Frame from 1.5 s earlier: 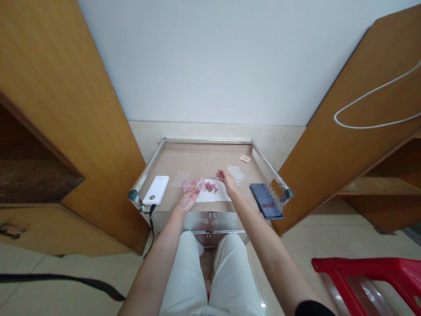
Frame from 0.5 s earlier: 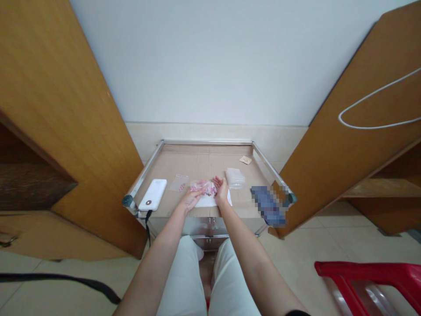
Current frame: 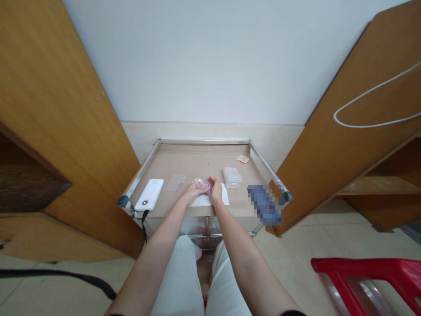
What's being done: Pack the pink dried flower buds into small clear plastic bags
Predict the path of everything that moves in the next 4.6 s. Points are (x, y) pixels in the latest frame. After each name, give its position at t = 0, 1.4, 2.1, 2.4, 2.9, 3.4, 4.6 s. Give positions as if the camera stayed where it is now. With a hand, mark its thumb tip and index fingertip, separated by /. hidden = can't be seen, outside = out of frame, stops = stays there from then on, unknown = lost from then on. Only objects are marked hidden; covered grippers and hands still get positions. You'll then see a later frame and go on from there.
small clear plastic bag: (202, 184) (205, 183) (200, 184) (196, 190) (200, 193) (202, 191) (203, 197)
left hand: (209, 190)/(209, 183) (212, 191)/(208, 182) (207, 187)/(200, 182) (205, 192)/(198, 186) (190, 193)/(194, 192) (200, 201)/(198, 198) (201, 186)/(201, 188)

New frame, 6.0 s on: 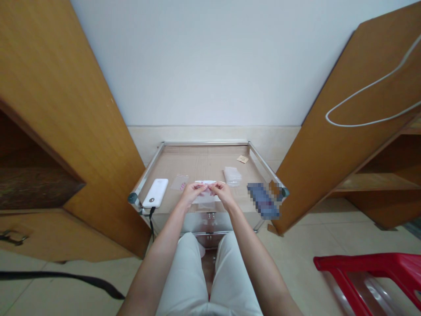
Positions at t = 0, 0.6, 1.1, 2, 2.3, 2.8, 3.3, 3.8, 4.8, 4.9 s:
small clear plastic bag: (207, 194) (207, 194) (208, 198) (206, 198) (209, 198) (205, 192) (229, 167) (231, 172) stops
left hand: (208, 186)/(207, 187) (206, 184)/(205, 185) (207, 185)/(207, 187) (206, 187)/(206, 186) (205, 187)/(207, 188) (202, 182)/(203, 183) (192, 186)/(193, 187) (191, 189)/(192, 189) (185, 186)/(185, 181) (186, 186)/(185, 179)
right hand: (209, 185)/(210, 189) (209, 185)/(210, 188) (209, 185)/(210, 188) (207, 186)/(207, 188) (210, 185)/(208, 189) (211, 185)/(208, 185) (229, 164)/(231, 160) (230, 169)/(232, 165) (227, 175)/(225, 178) (224, 180)/(222, 183)

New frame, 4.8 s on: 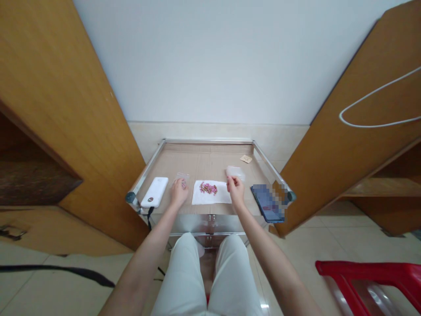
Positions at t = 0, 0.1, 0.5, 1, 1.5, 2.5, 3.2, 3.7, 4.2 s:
small clear plastic bag: (182, 179) (182, 179) (181, 180) (179, 180) (200, 183) (202, 193) stops
left hand: (185, 186)/(186, 180) (187, 185)/(186, 179) (183, 184)/(184, 186) (179, 182)/(180, 182) (193, 183)/(195, 183) (199, 184)/(200, 187) stops
right hand: (230, 176)/(228, 179) (227, 181)/(225, 184) (224, 186)/(222, 189) (224, 187)/(222, 189) (207, 178)/(206, 177) (201, 187)/(198, 186) (202, 185)/(203, 190) stops

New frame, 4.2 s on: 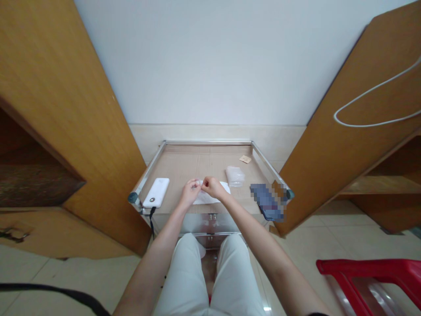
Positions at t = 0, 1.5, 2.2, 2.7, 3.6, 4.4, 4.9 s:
small clear plastic bag: (204, 192) (201, 185) (197, 183) (196, 184) (198, 185) (205, 184) (209, 181)
left hand: (199, 186)/(200, 189) (192, 185)/(191, 182) (203, 192)/(205, 184) (201, 186)/(201, 179) (202, 186)/(201, 179) (210, 186)/(209, 181) (217, 189)/(214, 181)
right hand: (202, 186)/(203, 188) (205, 184)/(203, 186) (200, 182)/(201, 184) (201, 184)/(201, 187) (227, 173)/(221, 175) (225, 176)/(217, 176) (222, 177)/(213, 178)

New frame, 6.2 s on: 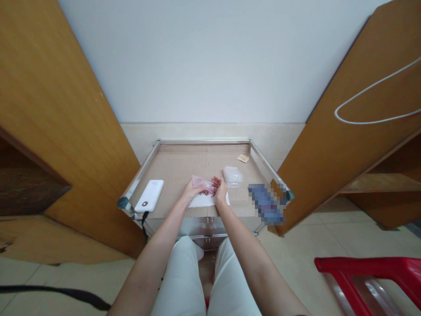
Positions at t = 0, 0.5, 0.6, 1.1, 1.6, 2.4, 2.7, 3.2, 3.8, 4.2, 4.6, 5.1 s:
small clear plastic bag: (202, 183) (199, 184) (199, 184) (197, 183) (198, 182) (204, 191) (202, 195) (201, 197) (203, 199) (201, 199) (205, 194) (204, 190)
left hand: (208, 187)/(204, 180) (204, 187)/(200, 180) (204, 187)/(200, 181) (204, 184)/(197, 178) (200, 187)/(197, 181) (201, 183)/(200, 185) (200, 184)/(199, 186) (200, 186)/(198, 187) (205, 189)/(203, 190) (204, 189)/(201, 191) (202, 189)/(200, 188) (203, 190)/(199, 188)
right hand: (221, 179)/(214, 178) (219, 178)/(217, 176) (217, 178)/(217, 176) (211, 177)/(211, 181) (209, 179)/(211, 182) (205, 182)/(203, 180) (206, 183)/(208, 189) (206, 185)/(209, 191) (205, 187)/(205, 191) (205, 188)/(206, 192) (208, 184)/(211, 190) (209, 182)/(208, 178)

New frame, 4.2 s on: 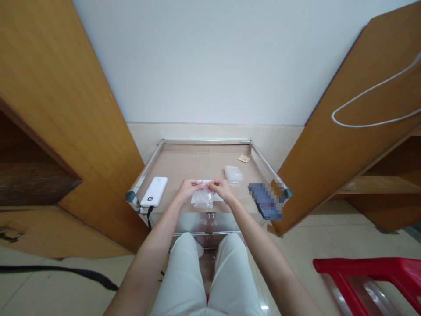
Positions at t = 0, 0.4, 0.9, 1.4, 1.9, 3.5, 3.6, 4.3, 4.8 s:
small clear plastic bag: (203, 195) (208, 190) (206, 187) (217, 173) (231, 172) (234, 173) (234, 173) (233, 172) (242, 166)
left hand: (207, 185)/(204, 187) (205, 185)/(203, 184) (206, 186)/(202, 184) (191, 182)/(189, 183) (188, 186)/(187, 188) stops
right hand: (207, 185)/(208, 188) (211, 181)/(213, 187) (212, 179)/(210, 176) (223, 177)/(221, 173) (233, 169)/(235, 167) (232, 187)/(231, 195) (233, 184)/(233, 193) (231, 174)/(228, 170) (239, 162)/(236, 157)

